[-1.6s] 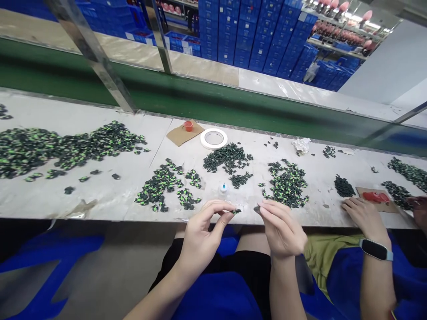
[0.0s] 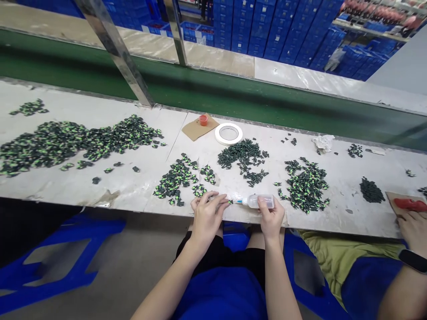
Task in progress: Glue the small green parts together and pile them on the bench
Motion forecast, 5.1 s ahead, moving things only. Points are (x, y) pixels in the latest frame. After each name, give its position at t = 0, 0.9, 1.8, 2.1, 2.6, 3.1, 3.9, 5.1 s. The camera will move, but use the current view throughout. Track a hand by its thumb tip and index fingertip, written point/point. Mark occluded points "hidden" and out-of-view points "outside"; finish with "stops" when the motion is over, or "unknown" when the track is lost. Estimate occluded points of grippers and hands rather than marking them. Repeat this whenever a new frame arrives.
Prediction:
small glue bottle with blue nozzle: (258, 202) (255, 201) (279, 190) stops
small black and bright green part: (230, 202) (230, 202) (233, 200) (235, 199) (234, 200) (234, 199) (235, 199) (241, 206)
small dark green part: hidden hidden (255, 197) (255, 197) (253, 195) (244, 198) (246, 200) (245, 206)
left hand: (227, 201)/(229, 197) (226, 202)/(229, 199) (229, 201)/(232, 202) (231, 201)/(232, 200) (230, 202)/(232, 199) (230, 200)/(234, 197) (232, 200)/(235, 197) (239, 210)/(243, 207)
right hand: (259, 197)/(259, 206) (256, 196)/(257, 207) (269, 191)/(286, 186) (266, 200)/(259, 196) (254, 196)/(251, 196) (244, 202)/(245, 201) (247, 198)/(247, 198) (245, 211)/(246, 203)

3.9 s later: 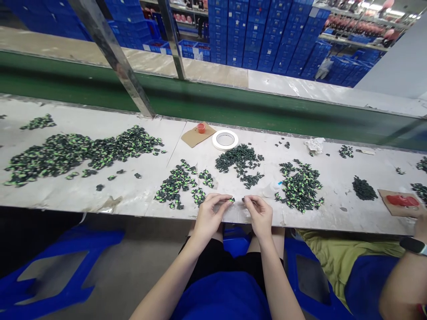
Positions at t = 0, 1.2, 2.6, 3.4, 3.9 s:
small black and bright green part: (232, 200) (237, 206) (242, 214) (241, 219) (246, 217)
small dark green part: (243, 200) (241, 206) (245, 214) (243, 219) (250, 218)
left hand: (230, 201)/(232, 198) (235, 209)/(240, 207) (240, 218)/(247, 213) (235, 214)/(243, 221) (243, 217)/(247, 217)
right hand: (244, 199)/(243, 199) (242, 211)/(242, 203) (246, 218)/(249, 202) (242, 219)/(247, 209) (246, 226)/(254, 204)

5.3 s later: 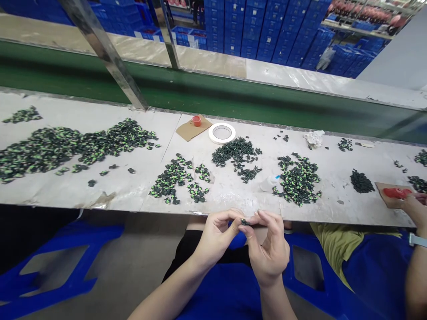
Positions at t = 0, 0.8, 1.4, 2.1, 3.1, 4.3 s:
small black and bright green part: (243, 221) (240, 225) (242, 218) (243, 217) (235, 202) (332, 142)
small dark green part: (245, 222) (243, 226) (247, 220) (247, 218) (234, 206) (329, 146)
crumpled white tissue: (314, 139) (314, 139) (314, 139) (314, 139) (323, 140) (330, 152)
left hand: (248, 219)/(249, 228) (245, 220)/(235, 235) (239, 216)/(243, 215) (238, 213)/(246, 215) (235, 203)/(234, 200) (336, 144)/(327, 141)
right hand: (246, 222)/(256, 211) (242, 226)/(246, 225) (246, 232)/(255, 211) (248, 221)/(246, 220) (327, 142)/(326, 149) (333, 145)/(328, 145)

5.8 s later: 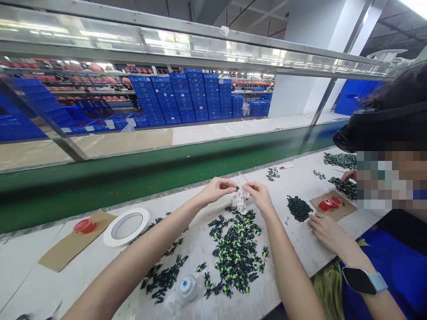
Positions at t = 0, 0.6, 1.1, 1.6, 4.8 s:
small black and bright green part: (238, 188) (231, 203) hidden hidden hidden
crumpled white tissue: (240, 200) (249, 182) (249, 178) stops
left hand: (240, 191)/(239, 189) (235, 211)/(235, 208) outside outside unknown
right hand: (243, 184)/(244, 188) (249, 184)/(251, 181) (252, 240)/(256, 229) outside unknown

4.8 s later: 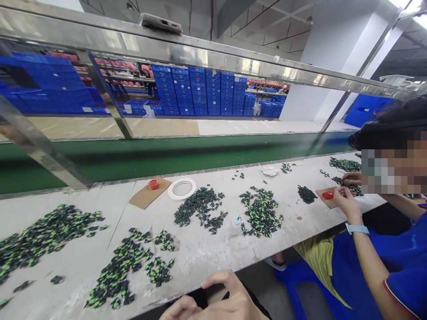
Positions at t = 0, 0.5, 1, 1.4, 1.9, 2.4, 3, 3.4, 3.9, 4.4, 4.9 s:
small glue bottle with blue nozzle: (237, 225) (237, 225) (237, 225) (237, 225) (234, 220) (237, 230) (244, 225) (257, 240) (256, 252) (255, 252) (244, 234)
right hand: outside outside outside (229, 254)/(227, 245) (225, 224)/(233, 215) (228, 232)/(234, 224) (236, 225)/(241, 222) (253, 239)/(255, 230) (251, 253)/(252, 240) (249, 253)/(252, 240) (232, 231)/(242, 223)

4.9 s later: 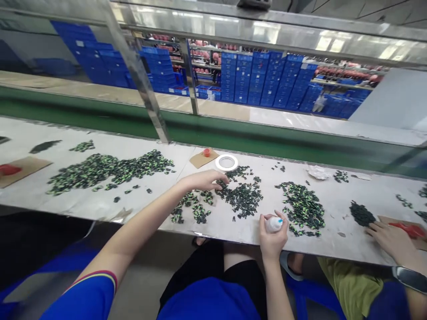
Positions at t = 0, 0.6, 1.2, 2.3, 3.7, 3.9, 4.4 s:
small glue bottle with blue nozzle: (274, 224) (273, 221) (268, 222) (243, 224) (268, 210) (268, 215) (268, 215)
small black and bright green part: hidden (213, 189) (227, 223) (225, 226) (224, 227) (225, 227) (217, 223)
left hand: (222, 189)/(229, 186) (205, 193)/(207, 194) (225, 224)/(227, 224) (219, 226)/(219, 217) (219, 227)/(223, 226) (219, 228)/(224, 229) (211, 223)/(217, 223)
right hand: (263, 216)/(274, 214) (275, 218)/(277, 215) (276, 218)/(272, 223) (245, 216)/(247, 231) (262, 213)/(277, 214) (260, 214)/(279, 213) (233, 217)/(233, 222)

